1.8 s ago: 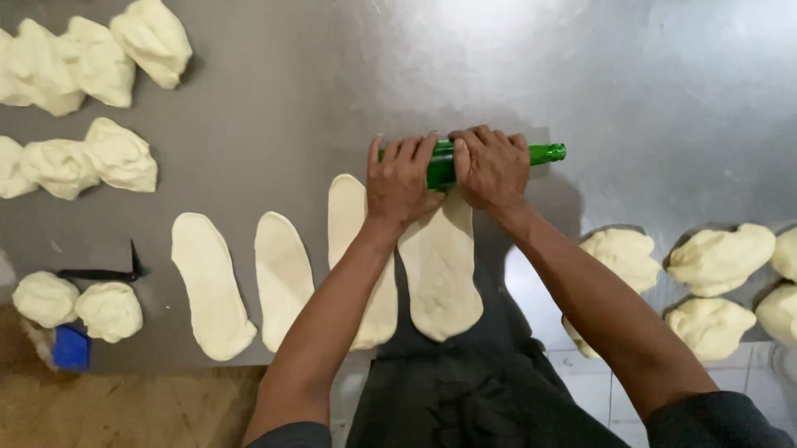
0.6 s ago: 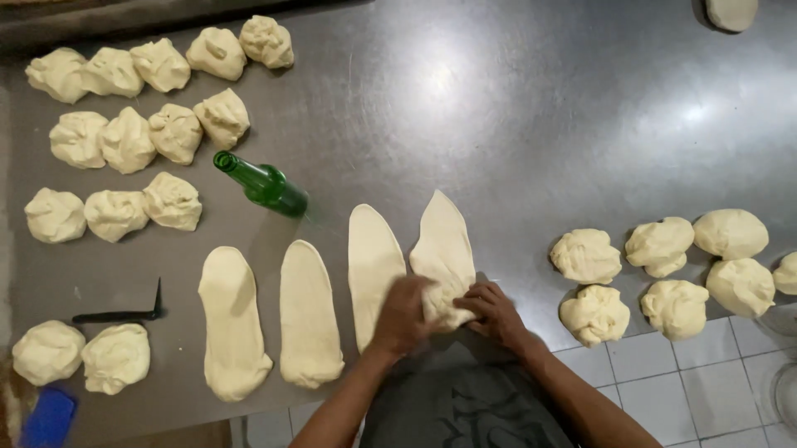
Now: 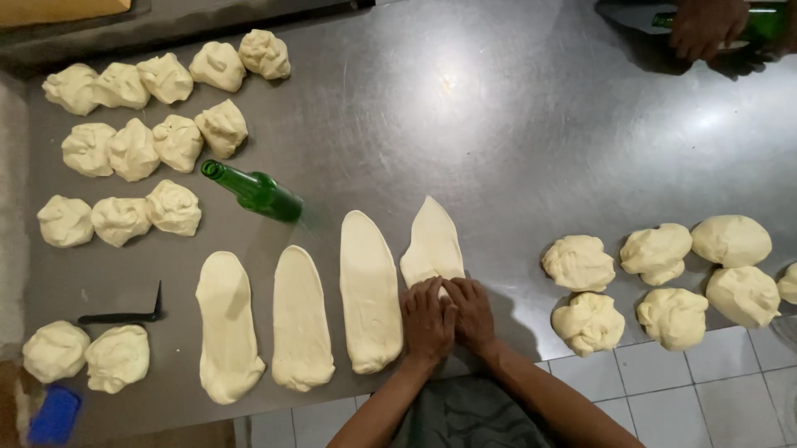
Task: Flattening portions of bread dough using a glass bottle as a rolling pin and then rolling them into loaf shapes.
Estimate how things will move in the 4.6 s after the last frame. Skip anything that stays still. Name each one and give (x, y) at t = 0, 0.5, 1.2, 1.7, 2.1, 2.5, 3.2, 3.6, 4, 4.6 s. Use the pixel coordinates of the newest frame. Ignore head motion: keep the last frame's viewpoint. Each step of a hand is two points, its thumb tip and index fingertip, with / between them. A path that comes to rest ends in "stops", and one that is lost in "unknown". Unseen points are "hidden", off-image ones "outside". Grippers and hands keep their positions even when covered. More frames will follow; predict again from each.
piece of bread dough: (433, 255) (433, 253) (434, 222) (426, 194) (416, 179) (408, 183) (397, 150) outside (395, 11) (395, 11)
piece of bread dough: (370, 291) (370, 291) (370, 291) (370, 291) (370, 291) (370, 291) (370, 291) (370, 291) (370, 291) (393, 259)
left hand: (457, 307)/(439, 278) (448, 308)/(429, 280) (441, 232)/(425, 218) (403, 184)/(403, 175) (389, 157)/(401, 158) (376, 166)/(389, 154) (354, 290)/(353, 284) (395, 351)/(389, 334) (395, 328)/(386, 313) (373, 327)/(363, 312)
right hand: (443, 303)/(442, 282) (463, 303)/(465, 281) (454, 235)/(450, 218) (455, 174)/(445, 168) (434, 143)/(420, 151) (426, 147)/(408, 154) (382, 137)/(378, 123) outside (369, 73)/(393, 40) (392, 332)/(380, 309)

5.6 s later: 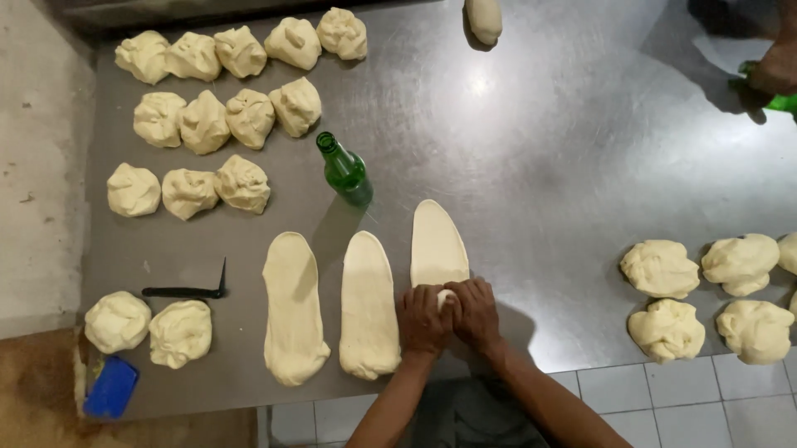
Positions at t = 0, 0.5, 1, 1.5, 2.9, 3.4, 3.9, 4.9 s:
piece of bread dough: (440, 259) (430, 246) (414, 223) (407, 207) outside (415, 36) stops
piece of bread dough: (369, 305) (369, 305) (369, 305) (369, 305) (369, 305) (369, 305) (374, 300) (340, 293)
left hand: (455, 298)/(441, 280) (441, 294)/(418, 269) (419, 253)/(406, 234) (389, 216)/(394, 201) unknown
right hand: (449, 302)/(447, 281) (444, 293)/(448, 266) (444, 245)/(440, 232) (442, 203)/(430, 198) outside (422, 293)/(417, 272) (390, 351)/(386, 335) (367, 290)/(367, 271)

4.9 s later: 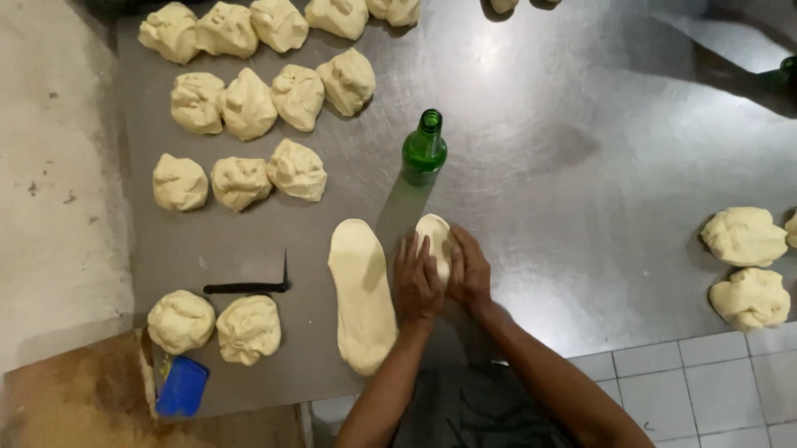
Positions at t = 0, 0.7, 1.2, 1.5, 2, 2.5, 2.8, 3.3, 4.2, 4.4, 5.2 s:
piece of bread dough: (433, 249) (428, 218) (427, 207) (413, 221) (524, 164) (592, 19) (611, 37) stops
piece of bread dough: (361, 296) (361, 296) (361, 296) (361, 296) (361, 296) (361, 296) (361, 296) (385, 282) (382, 281) (376, 264) (368, 243)
left hand: (429, 253)/(422, 233) (399, 207)/(407, 200) (409, 201)/(410, 189) (386, 231)/(383, 218) (365, 337)/(356, 331) (398, 364)/(374, 345) (407, 378)/(384, 337) (386, 335)/(380, 320) (394, 327)/(372, 298) (365, 270)/(357, 249) (329, 244)/(340, 227)
right hand: (459, 246)/(457, 227) (459, 185)/(448, 183) (453, 180)/(447, 177) (429, 246)/(401, 213) (523, 154)/(513, 135) (576, 23)/outside (508, 199)/(538, 165) (411, 337)/(409, 315) (410, 320)/(410, 294) (406, 260)/(400, 244) (403, 209)/(393, 205)

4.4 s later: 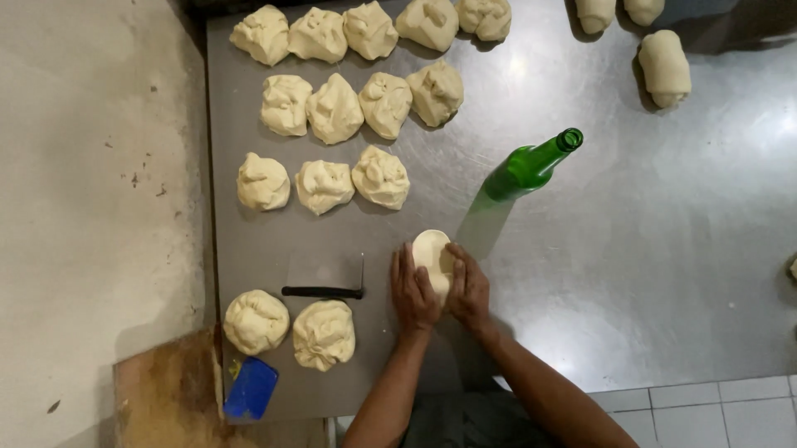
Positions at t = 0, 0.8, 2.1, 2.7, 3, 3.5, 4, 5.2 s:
green glass bottle: (528, 168) (528, 168) (540, 173) (470, 306) (432, 352) (406, 432) (402, 435) (440, 289)
piece of bread dough: (432, 263) (425, 238) (506, 273) (625, 57) (613, 72) stops
piece of bread dough: (380, 178) (380, 178) (380, 178) (380, 178) (380, 178) (360, 187) (487, 352) (424, 325)
left hand: (419, 268)/(409, 246) (389, 238)/(397, 223) (568, 201)/(550, 138) (500, 308)/(461, 276) (466, 344)/(418, 319) (432, 424)/(388, 397) (425, 445)/(387, 408) (417, 277)/(412, 259)
right hand: (460, 262)/(454, 245) (463, 210)/(450, 205) (503, 263)/(492, 245) (617, 55)/(657, 26) (518, 123)/(554, 82) (366, 210)/(349, 183) (528, 343)/(486, 319) (435, 271)/(437, 267)

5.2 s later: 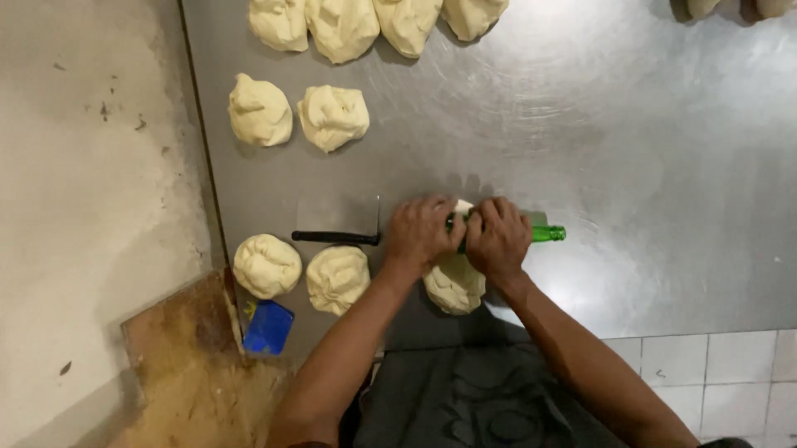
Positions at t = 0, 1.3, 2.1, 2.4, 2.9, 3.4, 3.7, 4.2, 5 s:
green glass bottle: (479, 231) (481, 295) (485, 229) (473, 214) (485, 159) (406, 230) (404, 364) (378, 392) (572, 326)
piece of bread dough: (333, 117) (333, 117) (333, 117) (333, 117) (333, 117) (333, 117) (332, 124) (521, 258) (531, 268)
left hand: (458, 216)/(454, 197) (466, 282)/(441, 240) (460, 207)/(449, 185) (461, 216)/(444, 195) (469, 177)/(458, 131) (433, 263)/(411, 237) (427, 382)/(416, 363) (393, 412)/(390, 390) (548, 351)/(538, 304)
right hand: (476, 212)/(478, 208) (469, 301)/(471, 271) (485, 217)/(486, 200) (476, 210)/(476, 197) (485, 132)/(477, 130) (400, 114)/(409, 63) (337, 171)/(311, 126) (556, 255)/(510, 237) (585, 342)/(601, 323)

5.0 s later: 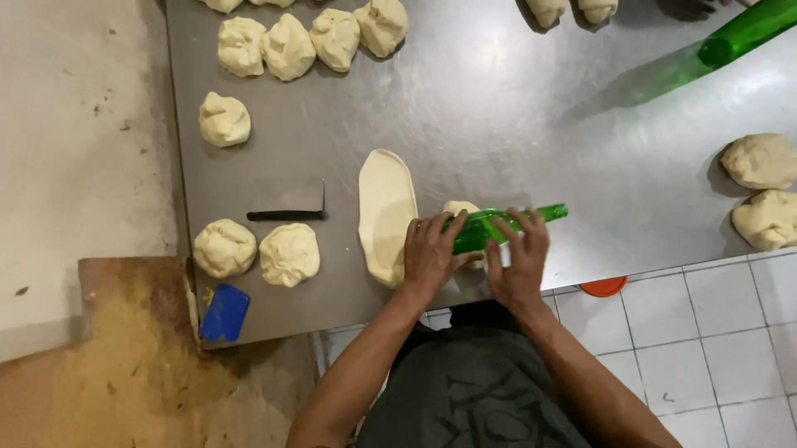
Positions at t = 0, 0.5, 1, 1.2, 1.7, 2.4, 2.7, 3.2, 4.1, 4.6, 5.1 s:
green glass bottle: (488, 229) (478, 137) (471, 124) (460, 113) (493, 230) (466, 140) (454, 148) (456, 128) (509, 134) (410, 105) (298, 316)
left hand: (477, 261)/(458, 218) (452, 123)/(444, 125) (455, 125)/(438, 103) (439, 96)/(423, 111) (479, 226)/(453, 197) (426, 133)/(415, 116) (431, 146)/(416, 135) (433, 97)/(415, 103) (501, 172)/(492, 111) (428, 137)/(406, 117) (320, 333)/(303, 310)
right hand: (500, 239)/(508, 216) (469, 121)/(473, 127) (466, 137)/(460, 111) (455, 98)/(454, 98) (490, 256)/(487, 214) (456, 137)/(449, 125) (454, 152)/(449, 132) (451, 105)/(455, 107) (511, 116)/(510, 103) (462, 3)/outside (209, 156)/(172, 118)

